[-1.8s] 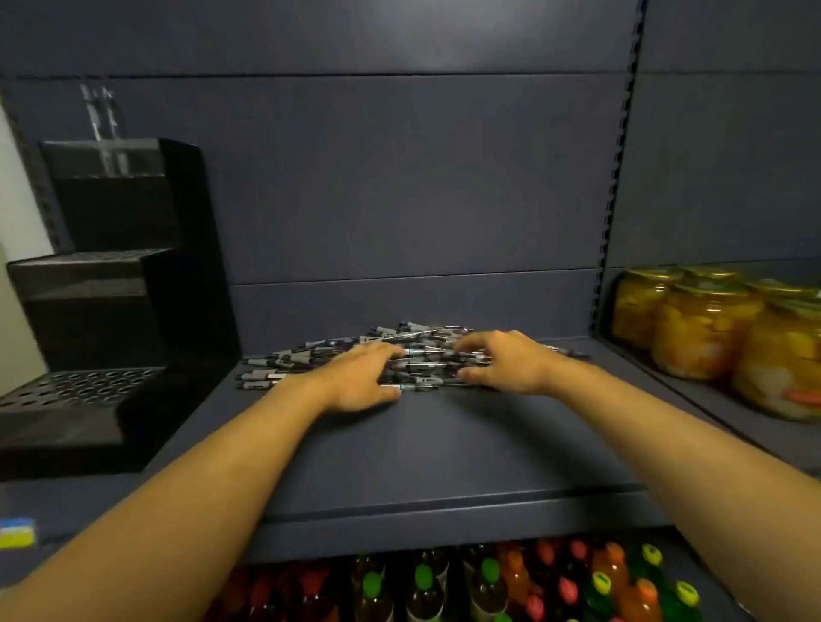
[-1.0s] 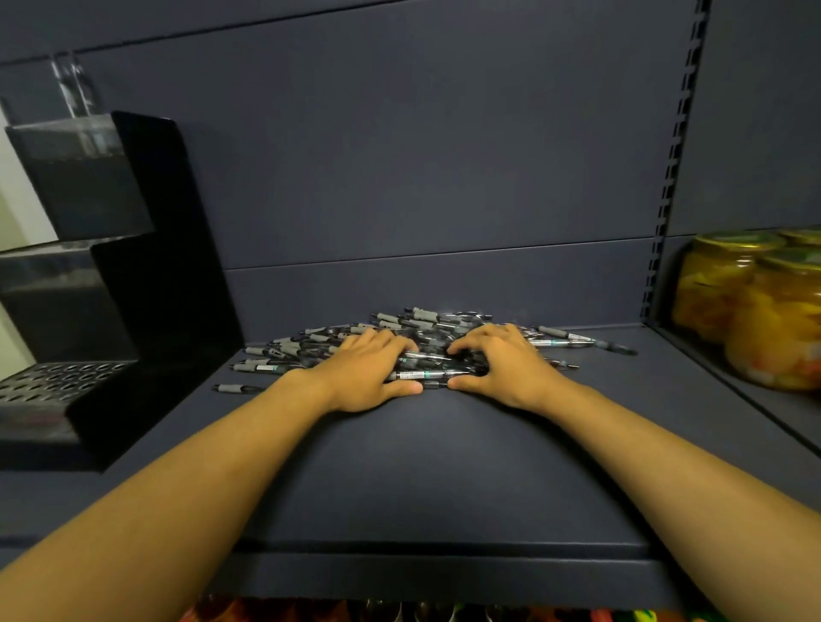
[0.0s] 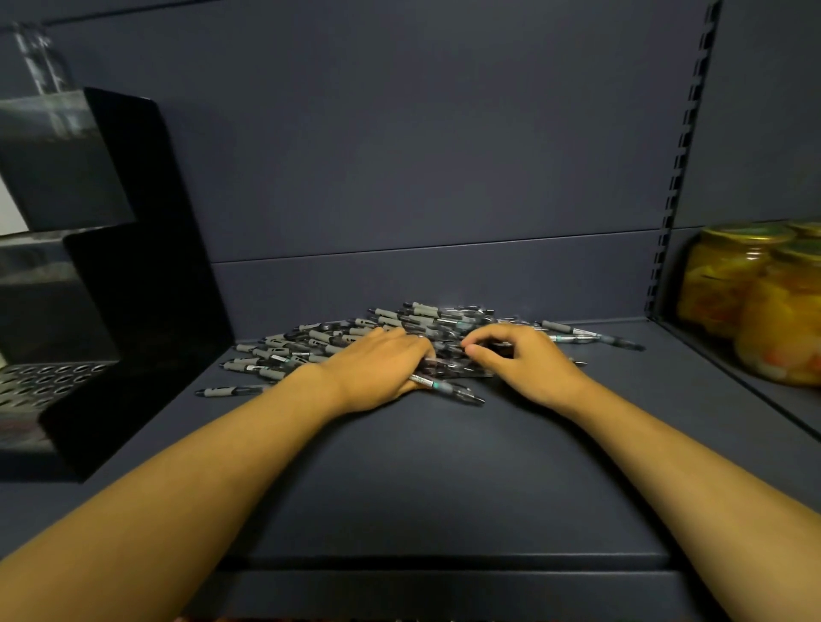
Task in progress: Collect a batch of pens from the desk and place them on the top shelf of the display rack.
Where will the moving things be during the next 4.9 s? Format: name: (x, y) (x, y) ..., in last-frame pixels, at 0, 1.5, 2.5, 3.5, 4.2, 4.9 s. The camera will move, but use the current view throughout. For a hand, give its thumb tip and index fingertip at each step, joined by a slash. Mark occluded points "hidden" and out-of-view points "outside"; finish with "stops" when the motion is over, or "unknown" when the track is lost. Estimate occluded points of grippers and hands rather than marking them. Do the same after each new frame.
bunch of grey gel pens: (430, 368) (440, 364) (476, 265) (467, 282) (474, 332) (481, 333)
left hand: (435, 376)/(433, 357) (453, 389)/(436, 361) (509, 262)/(519, 255) (470, 275)/(499, 266) (494, 323)/(507, 320) (486, 331)/(511, 329)
right hand: (467, 349)/(459, 349) (502, 314)/(495, 319) (440, 263)/(460, 231) (438, 267)/(443, 266) (440, 317)/(448, 305) (444, 312)/(469, 285)

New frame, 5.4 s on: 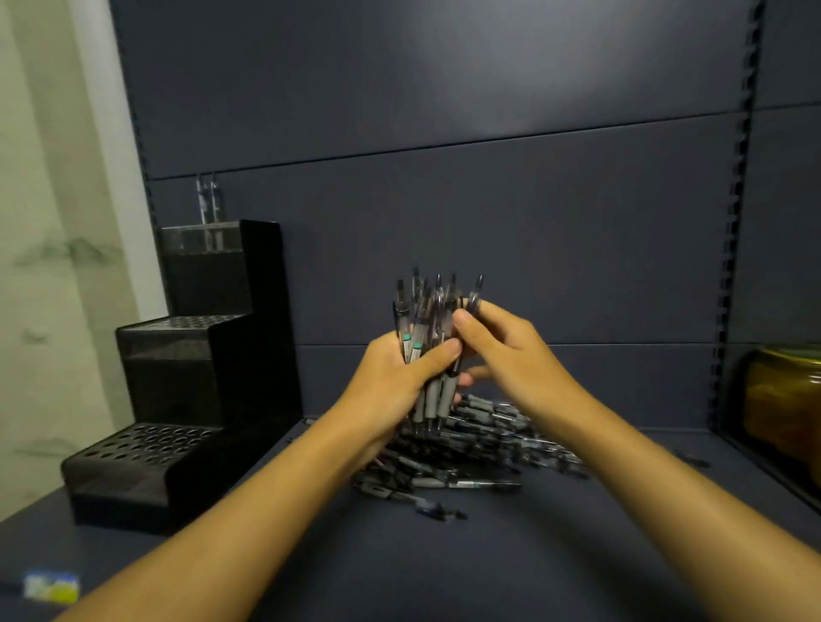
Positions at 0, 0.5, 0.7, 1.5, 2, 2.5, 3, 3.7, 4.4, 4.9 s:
bunch of grey gel pens: (431, 349) (226, 297) (162, 286) (122, 241) (111, 255) (123, 261) (129, 264) (126, 245) (124, 252) (122, 259)
grey gel pen: hidden hidden hidden (159, 211) (192, 165) (207, 184) (212, 199) (202, 202) (191, 205) (191, 205)
grey gel pen: hidden hidden hidden hidden hidden hidden hidden hidden (184, 149) (225, 176)
left hand: (454, 339)/(464, 339) (238, 285)/(256, 276) (170, 271)/(193, 269) (133, 222)/(154, 223) (118, 233)/(138, 234) (129, 242)/(151, 243) (135, 246)/(157, 246) (131, 224)/(149, 221) (134, 229)/(157, 224) (131, 237)/(151, 235)
right hand: (456, 312)/(439, 321) (233, 261)/(240, 277) (174, 261)/(188, 268) (163, 190)/(180, 177) (193, 144)/(212, 133) (205, 168)/(226, 158) (210, 186)/(229, 185) (116, 199)/(140, 208) (176, 127)/(191, 125) (214, 158)/(233, 152)

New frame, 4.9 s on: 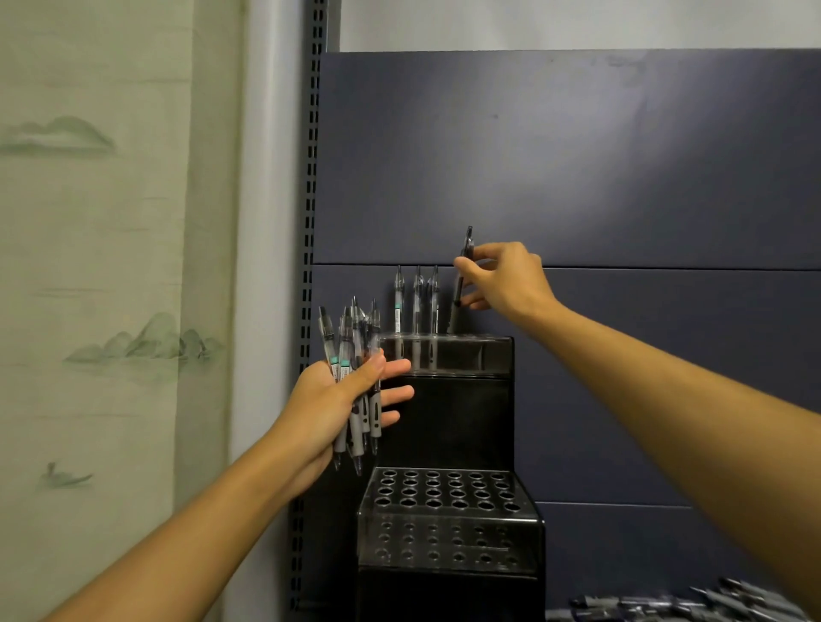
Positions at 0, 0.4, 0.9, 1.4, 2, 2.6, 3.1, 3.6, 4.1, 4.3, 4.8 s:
bunch of grey gel pens: (354, 382) (363, 385) (365, 384) (369, 374) (382, 379) (368, 378) (374, 383) (381, 377) (391, 377) (371, 382) (363, 384)
grey gel pen: (462, 277) (454, 280) (447, 297) (451, 312) stops
grey gel pen: hidden hidden hidden hidden (442, 291) (483, 271) (463, 300) (472, 310) stops
grey gel pen: hidden hidden hidden hidden hidden hidden hidden hidden (431, 318) (469, 259) (495, 271)
left hand: (382, 353)/(393, 349) (393, 358)/(402, 353) (394, 356)/(404, 349) (395, 343)/(407, 336) (417, 344)/(427, 337) (401, 352)/(411, 339) (407, 357)/(418, 344) (412, 345)/(426, 338) (429, 347)/(444, 336) (410, 355)/(425, 341) (400, 357)/(417, 347)
right hand: (459, 255)/(464, 250) (450, 260)/(460, 252) (437, 279)/(454, 293) (435, 275)/(446, 286) (440, 257)/(437, 266) (483, 247)/(488, 246) (456, 287)/(464, 293) (419, 290)/(423, 303) (430, 280)/(427, 290) (475, 226)/(472, 232) (497, 247)/(498, 243)

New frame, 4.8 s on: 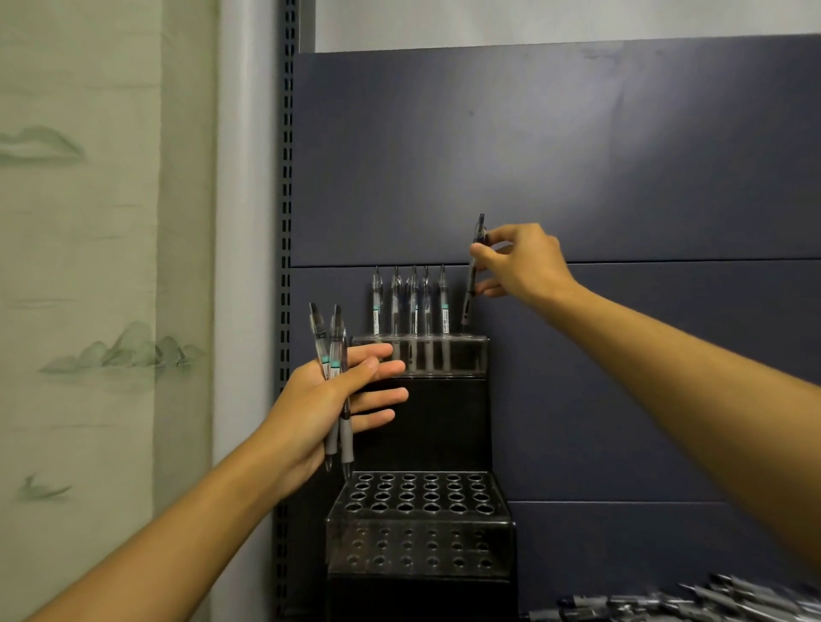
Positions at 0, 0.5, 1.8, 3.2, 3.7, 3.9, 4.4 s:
bunch of grey gel pens: (336, 387) (337, 391) (335, 395) (277, 390) (347, 370) (342, 359) hidden
grey gel pen: (473, 269) (464, 309) hidden hidden hidden hidden (464, 311)
grey gel pen: hidden hidden (380, 284) (377, 307) stops
grey gel pen: hidden hidden hidden (288, 396) (356, 377) (366, 354) (412, 263)
grey gel pen: hidden hidden hidden (264, 371) (335, 356) (342, 359) (278, 383)
left hand: (373, 359)/(391, 348) (376, 360)/(395, 350) (362, 362)/(383, 352) (300, 359)/(323, 348) (368, 329)/(394, 322) (374, 338)/(399, 322) (314, 369)/(338, 359)
right hand: (474, 245)/(476, 240) (456, 288)/(467, 290) (387, 256)/(383, 256) (368, 286)/(384, 294) (350, 314)/(349, 313) (363, 300)/(360, 294) (415, 218)/(420, 219)

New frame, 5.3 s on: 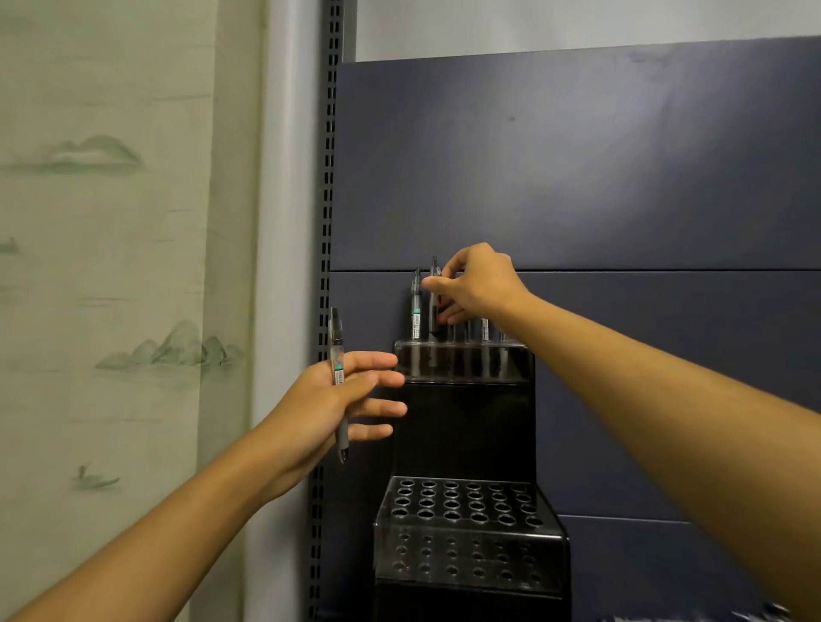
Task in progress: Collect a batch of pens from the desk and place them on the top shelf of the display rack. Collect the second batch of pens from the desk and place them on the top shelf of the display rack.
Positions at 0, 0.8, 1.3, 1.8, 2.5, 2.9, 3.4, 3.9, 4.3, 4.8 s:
grey gel pen: (339, 383) (396, 364) (482, 252) (458, 282) (454, 303) (449, 316) (438, 309) hidden hidden hidden
left hand: (376, 372)/(398, 362) (440, 356)/(457, 347) (402, 386)/(418, 375) (386, 391)/(404, 380) (394, 400)/(412, 389) (386, 409)/(404, 397) (490, 398)/(509, 373) outside outside outside
right hand: (424, 278)/(438, 287) (379, 314)/(386, 318) (482, 219)/(485, 220) (448, 258)/(457, 245) (441, 284)/(458, 297) (434, 301)/(453, 311) (519, 324)/(519, 309) outside outside outside

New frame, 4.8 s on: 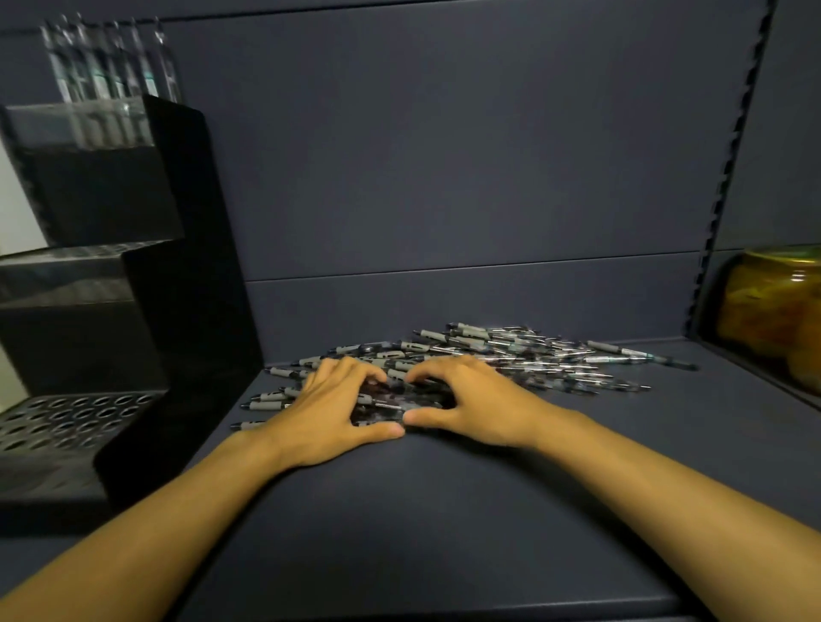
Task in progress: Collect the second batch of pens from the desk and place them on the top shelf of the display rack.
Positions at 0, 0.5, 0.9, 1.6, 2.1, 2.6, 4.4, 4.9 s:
bunch of grey gel pens: (385, 404) (392, 412) (392, 410) (406, 407) (408, 405) (401, 401) (488, 310) (492, 343)
left hand: (406, 429)/(393, 381) (410, 460)/(415, 380) (388, 438)/(388, 386) (422, 431)/(407, 379) (424, 435)/(405, 400) (402, 424)/(392, 398) (491, 307)/(519, 324) unknown
right hand: (401, 417)/(402, 374) (416, 422)/(405, 394) (420, 418)/(412, 400) (421, 405)/(431, 386) (433, 388)/(428, 386) (455, 379)/(448, 386) (455, 301)/(476, 258) (452, 339)/(480, 300)

